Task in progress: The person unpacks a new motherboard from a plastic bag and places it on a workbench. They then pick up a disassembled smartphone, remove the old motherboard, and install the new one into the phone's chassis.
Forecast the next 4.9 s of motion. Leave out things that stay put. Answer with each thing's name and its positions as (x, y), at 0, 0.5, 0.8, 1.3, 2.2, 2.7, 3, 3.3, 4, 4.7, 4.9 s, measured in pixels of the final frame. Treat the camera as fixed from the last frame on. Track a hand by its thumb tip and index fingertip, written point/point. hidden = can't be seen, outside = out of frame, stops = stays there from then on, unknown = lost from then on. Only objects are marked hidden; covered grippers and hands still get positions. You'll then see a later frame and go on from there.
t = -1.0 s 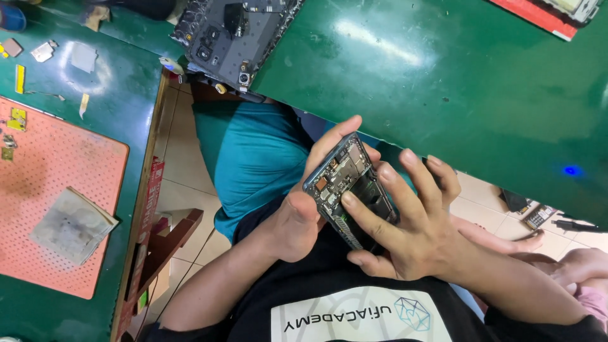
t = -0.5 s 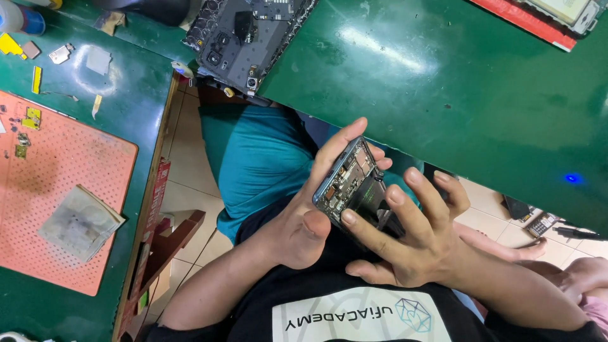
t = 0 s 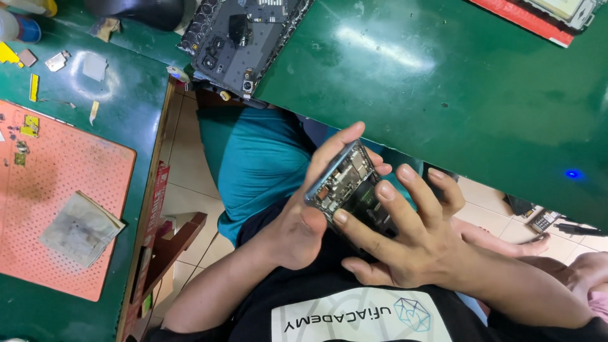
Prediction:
open-backed smartphone with exposed motherboard and black battery: (353, 197) (347, 202) (354, 210) (386, 206) (408, 124) (405, 127) (405, 130) (407, 129) (410, 129) (410, 137) (409, 142)
left hand: (307, 217)/(357, 130) (347, 180)/(362, 130) (359, 184)/(378, 148) (380, 198)/(396, 166) (430, 134)/(409, 91) (431, 137)/(412, 97) (428, 142)/(407, 111) (429, 142)/(409, 109) (427, 146)/(410, 113) (433, 143)/(423, 103) (433, 152)/(419, 107)
right hand: (350, 272)/(340, 218) (412, 214)/(411, 187) (416, 189)/(409, 163) (423, 163)/(415, 152) (440, 132)/(436, 108) (443, 125)/(434, 114) (439, 127)/(437, 123) (441, 126)/(435, 125) (441, 127)/(434, 124) (444, 114)/(432, 109) (439, 113)/(438, 123)

